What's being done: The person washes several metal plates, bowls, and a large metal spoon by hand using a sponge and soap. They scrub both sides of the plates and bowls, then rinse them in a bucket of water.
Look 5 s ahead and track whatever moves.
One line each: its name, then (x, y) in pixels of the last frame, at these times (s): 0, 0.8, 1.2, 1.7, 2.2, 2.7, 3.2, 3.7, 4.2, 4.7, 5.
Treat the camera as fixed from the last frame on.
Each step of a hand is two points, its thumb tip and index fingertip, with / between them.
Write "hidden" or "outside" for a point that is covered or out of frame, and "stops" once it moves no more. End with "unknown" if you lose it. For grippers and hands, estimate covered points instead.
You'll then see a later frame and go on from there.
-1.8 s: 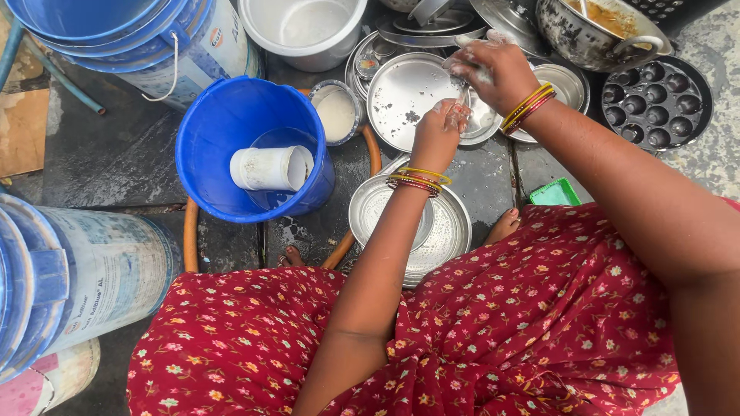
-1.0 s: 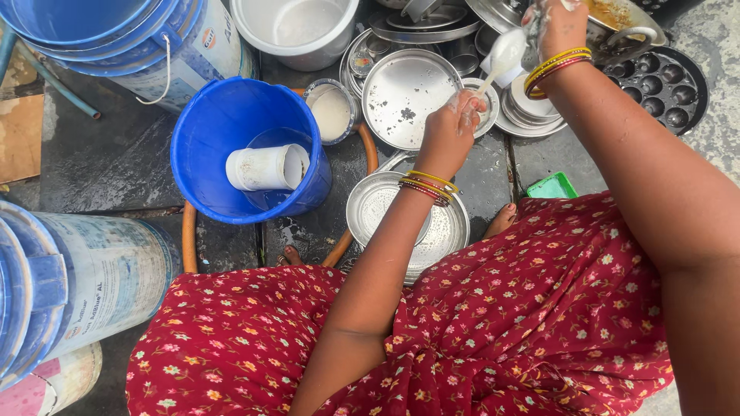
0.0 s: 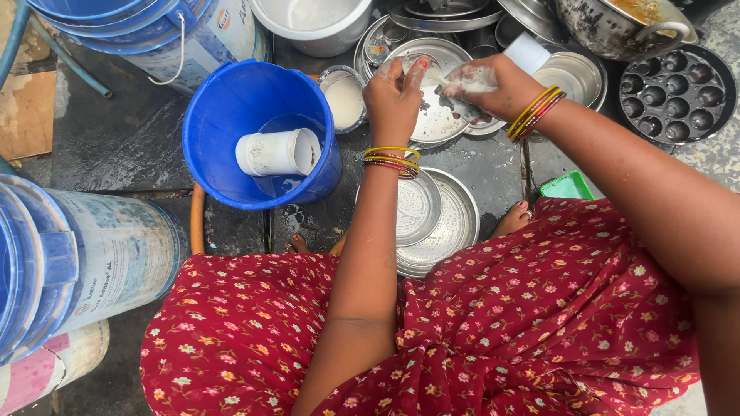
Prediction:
metal spoon: (445, 81) (452, 87) (458, 88) (426, 92) (431, 100) (440, 95) (432, 84) (437, 80) (437, 76) (481, 101) (451, 137)
soapy scrub sponge: (472, 80) (489, 80) (518, 83) (440, 89) (447, 100) (454, 109) (460, 118) (456, 130) (506, 54) (513, 38) hidden
left hand: (428, 63)/(417, 68) (424, 69)/(415, 71) (420, 74)/(414, 78) (424, 85)/(429, 87) (402, 78)/(410, 94) (400, 71)/(408, 86) (424, 75)/(430, 67) (445, 81)/(454, 73) (436, 83)/(449, 83) (469, 114)/(467, 122) (396, 172)/(391, 170)
right hand: (454, 97)/(453, 87) (474, 103)/(469, 88) (504, 107)/(496, 86) (444, 111)/(431, 75) (465, 110)/(449, 86) (473, 107)/(472, 91) (441, 110)/(457, 132) (448, 126)/(459, 121) (480, 79)/(483, 62) (504, 45)/(512, 29) (538, 100)/(544, 87)

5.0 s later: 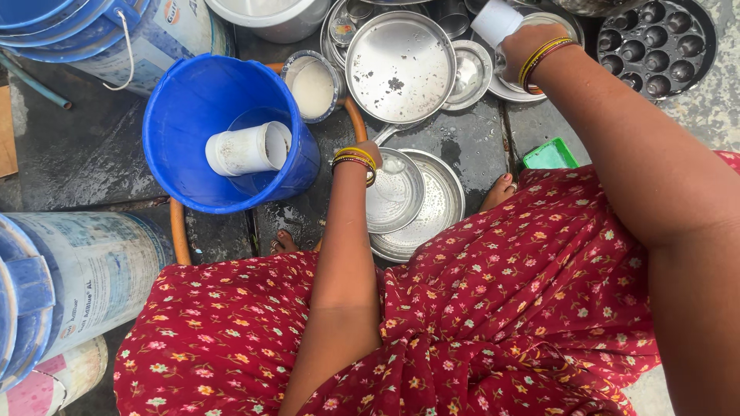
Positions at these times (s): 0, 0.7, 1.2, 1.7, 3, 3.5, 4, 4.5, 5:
metal spoon: (414, 118) (383, 169) (366, 176) stops
soapy scrub sponge: hidden hidden hidden (454, 17) (423, 73) (374, 79) (407, 50) (426, 35) outside
round steel lid with knob: (464, 75) (464, 65) (474, 48) (422, 52) (395, 57) (341, 35) (336, 34) (405, 58) (441, 53)
left hand: (376, 156)/(371, 155) (390, 171)/(382, 161) (396, 172)/(391, 160) (409, 102)/(395, 79) (419, 103)/(420, 77) (343, 58)/(358, 43) (348, 55)/(338, 36) (434, 92)/(431, 53) (461, 96)/(461, 74)
right hand: (509, 68)/(515, 54) (459, 111)/(464, 116) (474, 90)/(487, 90) (443, 46)/(439, 21) (419, 85)/(411, 78) (389, 112)/(376, 86) (417, 77)/(406, 62) (417, 46)/(399, 27) outside

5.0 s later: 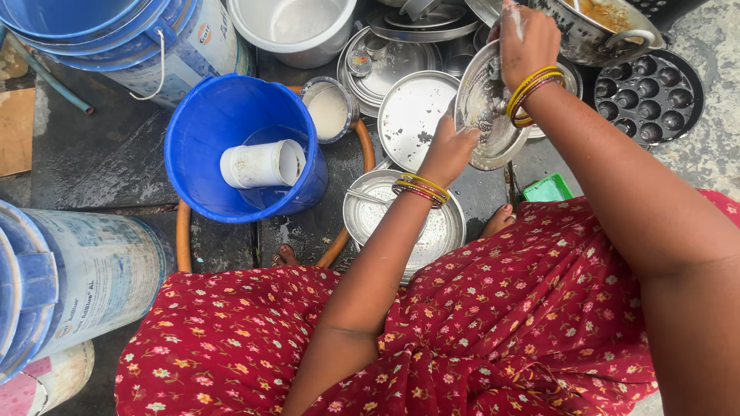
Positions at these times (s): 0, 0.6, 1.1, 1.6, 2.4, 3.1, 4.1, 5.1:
soapy scrub sponge: (510, 25) (450, 92) (473, 60) (492, 43) (444, 91) (443, 80) (458, 74) (532, 10)
round steel lid with knob: (494, 106) (504, 125) (505, 123) (458, 84) (455, 92) (431, 90) (446, 93) (457, 88)
left hand: (474, 134)/(475, 113) (479, 143)/(476, 131) (481, 137)/(476, 130) (433, 101)/(433, 95) (419, 89)/(426, 81) (391, 82)/(400, 76) (415, 87)/(418, 85) (413, 91)/(430, 81)
right hand: (490, 16)/(486, 45) (445, 75)/(452, 77) (463, 39)/(467, 50) (472, 35)/(480, 27) (433, 91)/(439, 75) (455, 87)/(427, 71) (458, 74)/(448, 63) (508, 8)/outside

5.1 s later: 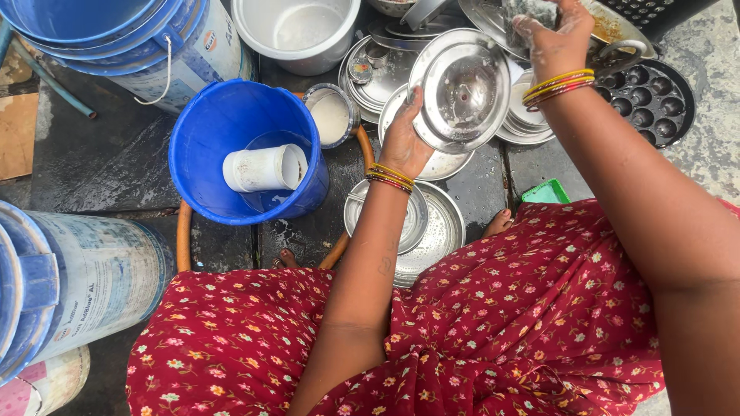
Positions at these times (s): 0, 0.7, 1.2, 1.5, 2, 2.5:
soapy scrub sponge: (532, 16) (433, 105) (434, 111) (416, 110) (438, 39) (394, 125)
round steel lid with knob: (459, 91) (458, 94) (388, 71) (439, 76) (427, 78) (417, 75)
left hand: (416, 94)/(433, 84) (433, 123)/(434, 89) (366, 89)/(380, 71) (386, 90)/(413, 82) (374, 82)/(401, 68) (363, 82)/(396, 69)
right hand: (509, 14)/outside (448, 101)/(433, 99) (446, 120)/(430, 109) (419, 117)/(402, 96) (450, 63)/(440, 31) (417, 126)/(402, 90)

